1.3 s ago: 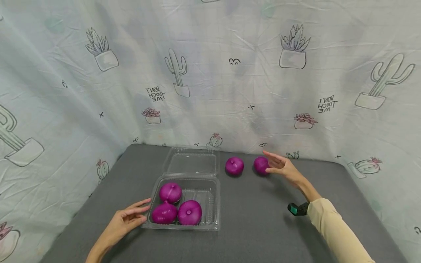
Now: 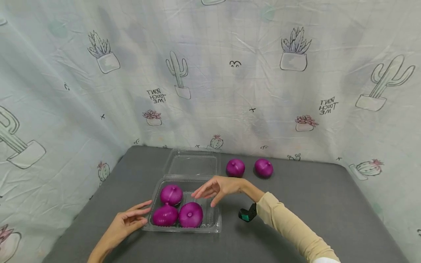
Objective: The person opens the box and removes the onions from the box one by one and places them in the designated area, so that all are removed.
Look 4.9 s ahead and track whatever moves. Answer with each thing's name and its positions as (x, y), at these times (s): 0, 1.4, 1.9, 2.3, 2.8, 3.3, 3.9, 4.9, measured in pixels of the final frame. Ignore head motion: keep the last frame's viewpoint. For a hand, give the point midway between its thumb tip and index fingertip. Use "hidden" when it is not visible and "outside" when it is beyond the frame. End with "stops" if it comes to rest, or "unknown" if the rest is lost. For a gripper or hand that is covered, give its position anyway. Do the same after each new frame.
purple onion: (191, 215) (195, 212) (194, 205) (206, 192) (225, 190) (227, 186) (227, 185) (226, 192)
right hand: (202, 204) (190, 212) (185, 206) (197, 189) (219, 192) (220, 188) (220, 188) (219, 193)

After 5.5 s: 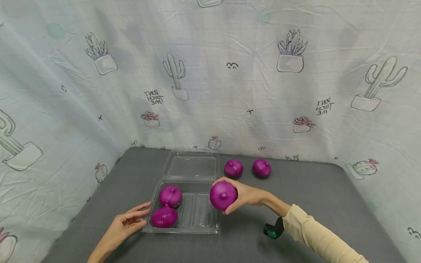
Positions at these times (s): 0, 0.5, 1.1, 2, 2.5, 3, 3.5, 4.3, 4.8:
purple onion: (224, 196) (226, 193) (236, 193) (268, 194) (289, 183) (298, 175) (293, 172) (290, 170) (290, 169)
right hand: (217, 201) (220, 196) (228, 195) (261, 197) (282, 186) (292, 175) (288, 173) (287, 170) (287, 169)

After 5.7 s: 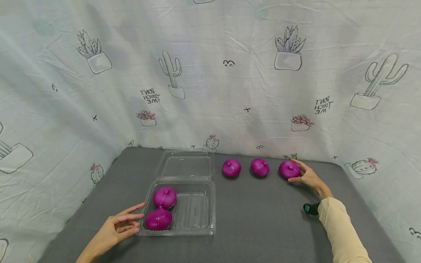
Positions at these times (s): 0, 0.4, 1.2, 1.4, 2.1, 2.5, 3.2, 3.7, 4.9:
purple onion: (164, 198) (164, 198) (164, 198) (164, 198) (164, 198) (164, 198) (164, 198) (164, 200) (192, 219)
right hand: (289, 171) (293, 171) (304, 171) (299, 170) (272, 184) (244, 203) (201, 198) (163, 196) (184, 210)

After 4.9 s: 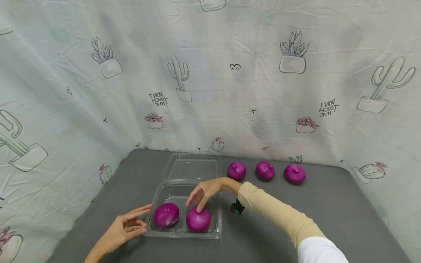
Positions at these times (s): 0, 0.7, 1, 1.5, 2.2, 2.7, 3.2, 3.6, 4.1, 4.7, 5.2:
purple onion: (198, 220) (192, 221) (197, 205) (224, 200) (249, 219) (244, 238) (239, 225) (237, 210) (234, 199) stops
left hand: (144, 222) (144, 223) (144, 223) (141, 224) (136, 226) stops
right hand: (190, 211) (186, 227) (188, 213) (216, 204) (243, 223) (240, 242) (233, 231) (231, 215) (226, 202) (230, 197) (231, 196)

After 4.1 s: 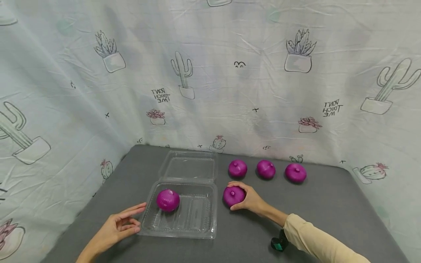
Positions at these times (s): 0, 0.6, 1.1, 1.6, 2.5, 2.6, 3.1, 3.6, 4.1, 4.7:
right hand: (227, 200) (231, 195) (232, 194) (233, 193) (234, 194) (234, 193) (234, 192) (235, 192) (242, 190) (252, 180)

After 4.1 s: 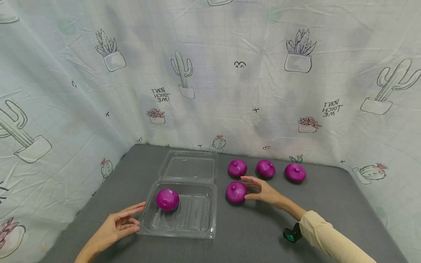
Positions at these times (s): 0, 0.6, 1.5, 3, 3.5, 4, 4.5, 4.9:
purple onion: (167, 200) (167, 200) (167, 200) (172, 211) (176, 207) (190, 192) (196, 201) (196, 197)
right hand: (242, 189) (252, 179) (184, 200) (165, 216) (171, 206) (183, 195) (190, 201) (190, 195)

